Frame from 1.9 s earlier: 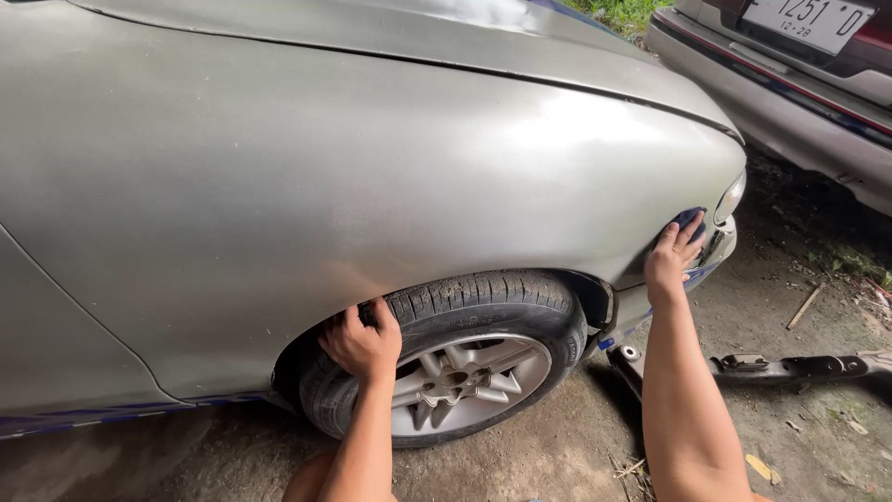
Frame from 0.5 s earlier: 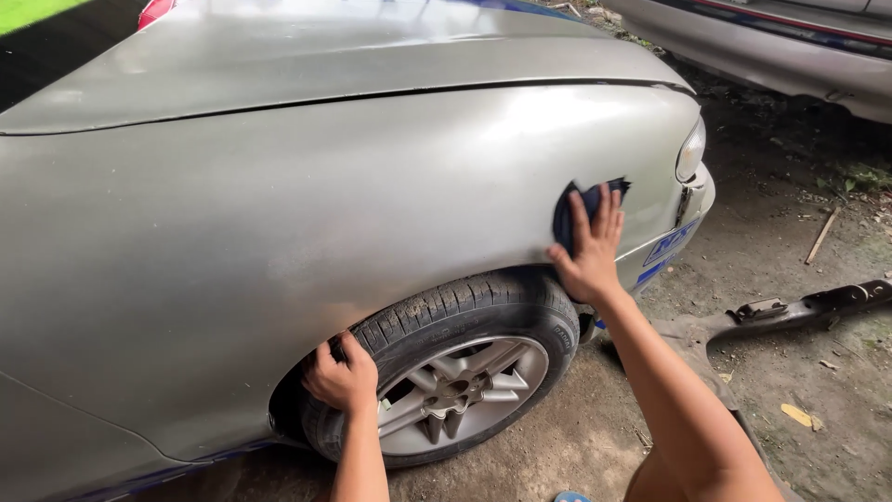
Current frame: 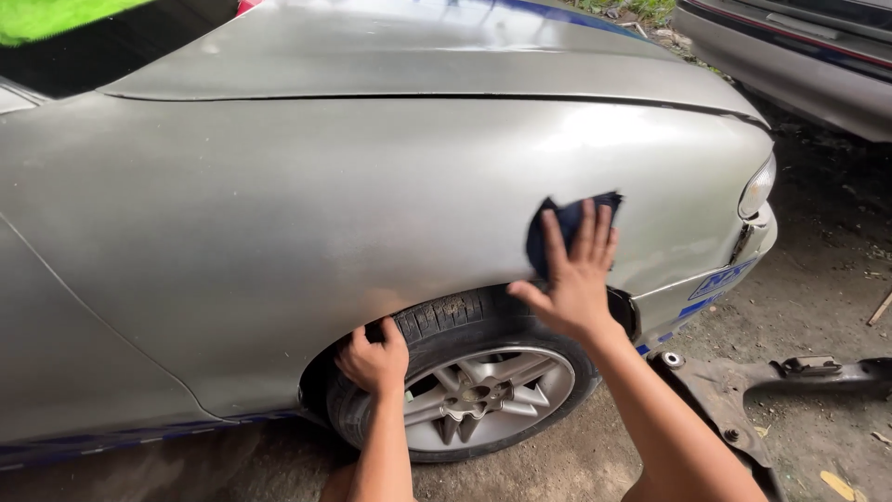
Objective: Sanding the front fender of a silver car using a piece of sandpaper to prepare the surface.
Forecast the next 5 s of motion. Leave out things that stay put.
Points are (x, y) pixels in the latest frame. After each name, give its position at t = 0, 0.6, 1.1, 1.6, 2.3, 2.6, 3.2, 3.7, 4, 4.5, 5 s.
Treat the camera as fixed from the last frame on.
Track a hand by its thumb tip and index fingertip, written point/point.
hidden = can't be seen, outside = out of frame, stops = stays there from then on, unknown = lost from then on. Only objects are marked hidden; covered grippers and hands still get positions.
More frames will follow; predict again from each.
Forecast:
dark blue sanding pad: (570, 233) (633, 159) (442, 235) (519, 164) (467, 176) (510, 155) (106, 150) (247, 370) (203, 257) (223, 281) (146, 185)
left hand: (377, 315)/(374, 327) (376, 331)/(377, 322) (376, 334)/(379, 316) (390, 332)/(386, 326) (396, 333)/(385, 321) (399, 333)/(390, 327) (404, 331)/(404, 330) (384, 318)/(381, 316) (423, 336)/(392, 325) (409, 334)/(393, 319) (405, 329)/(402, 323)
right hand: (504, 292)/(545, 213) (578, 180)/(621, 131) (418, 291)/(400, 262) (498, 174)/(512, 137) (456, 185)/(456, 147) (500, 158)/(517, 119) (57, 186)/(27, 139) (274, 413)/(249, 405) (208, 313)/(151, 296) (218, 343)/(172, 327) (103, 226)/(63, 183)

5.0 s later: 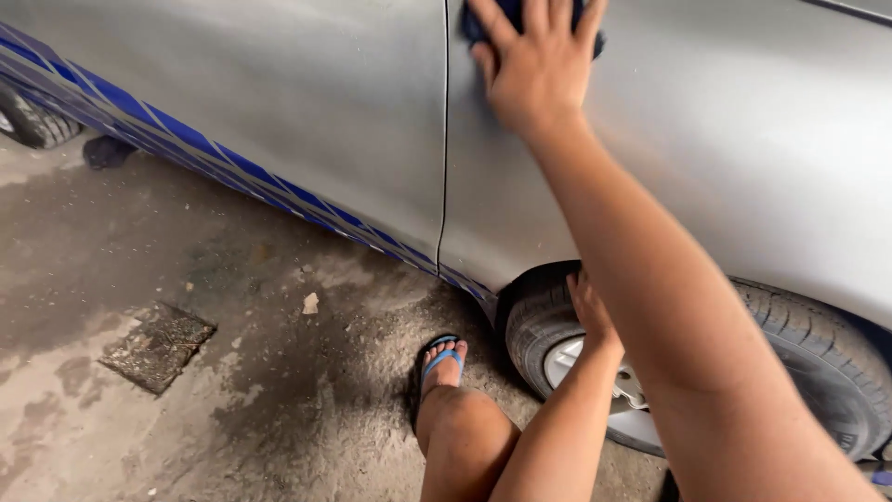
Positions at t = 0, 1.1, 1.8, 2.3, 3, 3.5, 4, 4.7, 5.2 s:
dark blue sanding pad: (527, 21) hidden outside outside (838, 138) outside (674, 172) (794, 137) outside
left hand: (617, 277)/(615, 270) (640, 278)/(633, 261) (641, 269)/(619, 251) (648, 265)/(609, 251) (572, 268)/(548, 266) (399, 315)/(369, 321) (409, 375)/(369, 401) (567, 362)/(580, 271) (728, 177)/(713, 91)

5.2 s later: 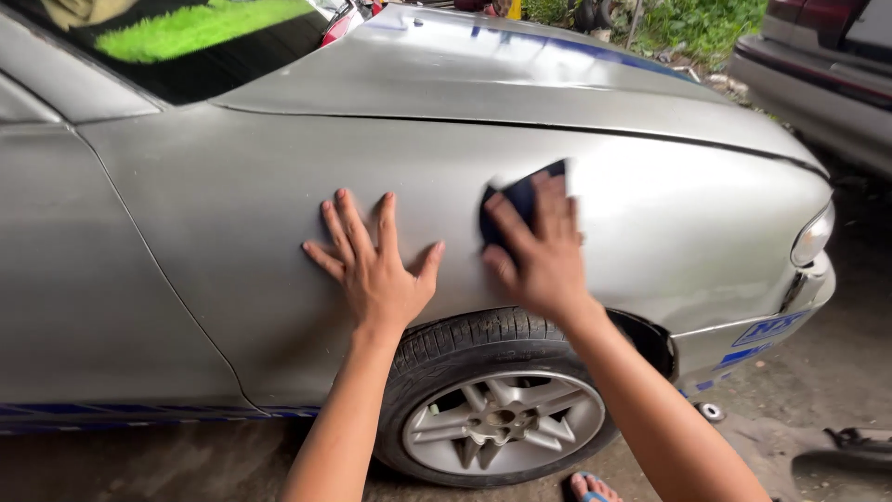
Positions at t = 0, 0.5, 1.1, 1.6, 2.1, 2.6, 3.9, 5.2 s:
dark blue sanding pad: (523, 206) (643, 200) (707, 201) (667, 207) (680, 202) (635, 240) (622, 234) (620, 218)
left hand: (436, 249)/(388, 198) (425, 221)/(388, 194) (418, 219)/(390, 199) (416, 223)/(394, 201) (420, 225)/(395, 201) (419, 227)/(398, 205) (430, 233)/(409, 204) (531, 257)/(541, 225)
right hand: (491, 254)/(497, 204) (623, 216)/(648, 175) (688, 208)/(725, 183) (658, 232)/(664, 201) (650, 224)/(674, 177) (610, 270)/(671, 168) (611, 217)/(624, 228) (612, 203)/(616, 206)

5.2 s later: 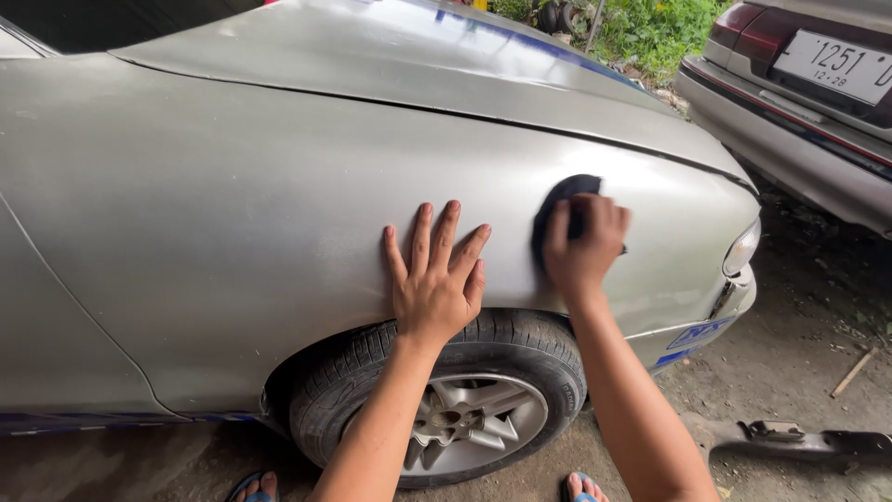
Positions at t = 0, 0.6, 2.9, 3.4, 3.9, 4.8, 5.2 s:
dark blue sanding pad: (571, 223) (673, 240) (505, 268) (457, 255) (455, 256) (588, 160) (470, 196)
right hand: (565, 207)/(569, 211) (679, 214)/(681, 218) (511, 253)/(516, 255) (445, 255)/(448, 253) (473, 232)/(465, 228) (541, 174)/(571, 140) (471, 223)/(460, 211)

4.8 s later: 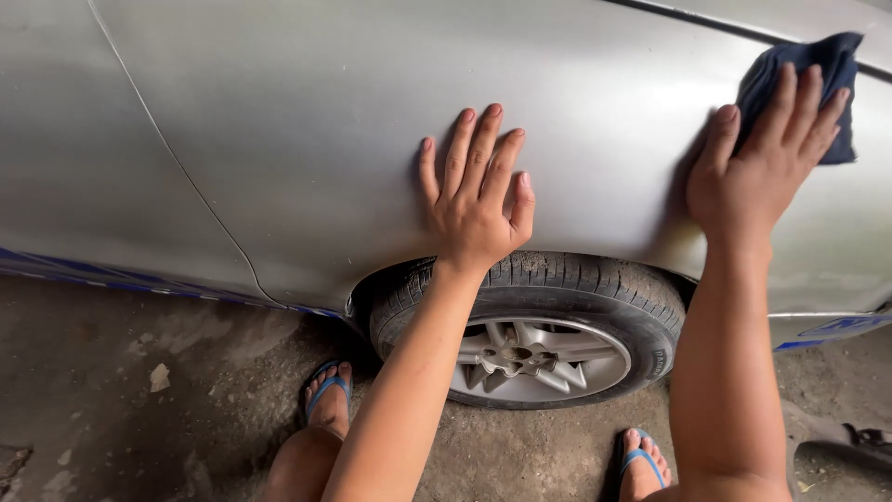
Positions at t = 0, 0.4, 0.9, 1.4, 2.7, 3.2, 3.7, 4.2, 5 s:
dark blue sanding pad: (797, 100) (616, 135) (718, 105) (717, 128) (553, 180) (633, 148) (631, 164) (635, 166) (654, 215)
left hand: (524, 174)/(519, 132) (517, 177)/(518, 138) (520, 178)/(519, 140) (524, 181)/(523, 141) (507, 187)/(525, 148) (505, 183)/(520, 149) (508, 185)/(520, 150) (522, 195)/(528, 149) (538, 206)/(523, 141)
right hand: (717, 114)/(777, 67) (610, 171)/(596, 153) (678, 148)/(686, 104) (701, 156)/(699, 126) (528, 211)/(528, 158) (601, 170)/(639, 109) (603, 197)/(645, 123) (576, 231)/(633, 123) (594, 251)/(661, 175)

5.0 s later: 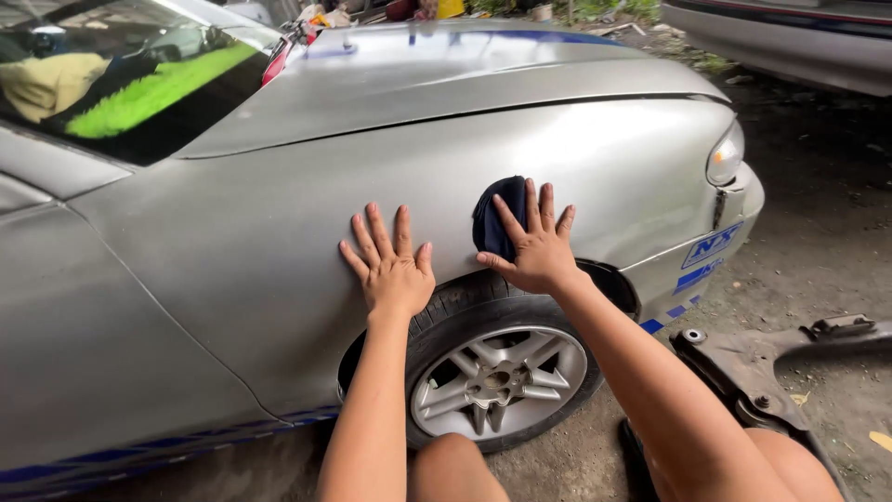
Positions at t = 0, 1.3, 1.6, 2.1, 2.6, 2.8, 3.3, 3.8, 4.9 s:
dark blue sanding pad: (502, 222) (530, 228) (501, 189) (450, 202) (459, 209) (403, 170) (455, 227) (408, 169) (417, 162)
left hand: (428, 246)/(401, 210) (597, 271)/(569, 212) (547, 218)/(534, 168) (481, 223)/(477, 181) (493, 225)/(473, 177) (437, 171)/(397, 136) (488, 240)/(467, 193) (439, 168)/(400, 136) (453, 160)/(416, 131)
right hand: (476, 259)/(496, 197) (538, 248)/(550, 204) (516, 279)/(559, 211) (527, 291)/(553, 223) (525, 294)/(553, 227) stops

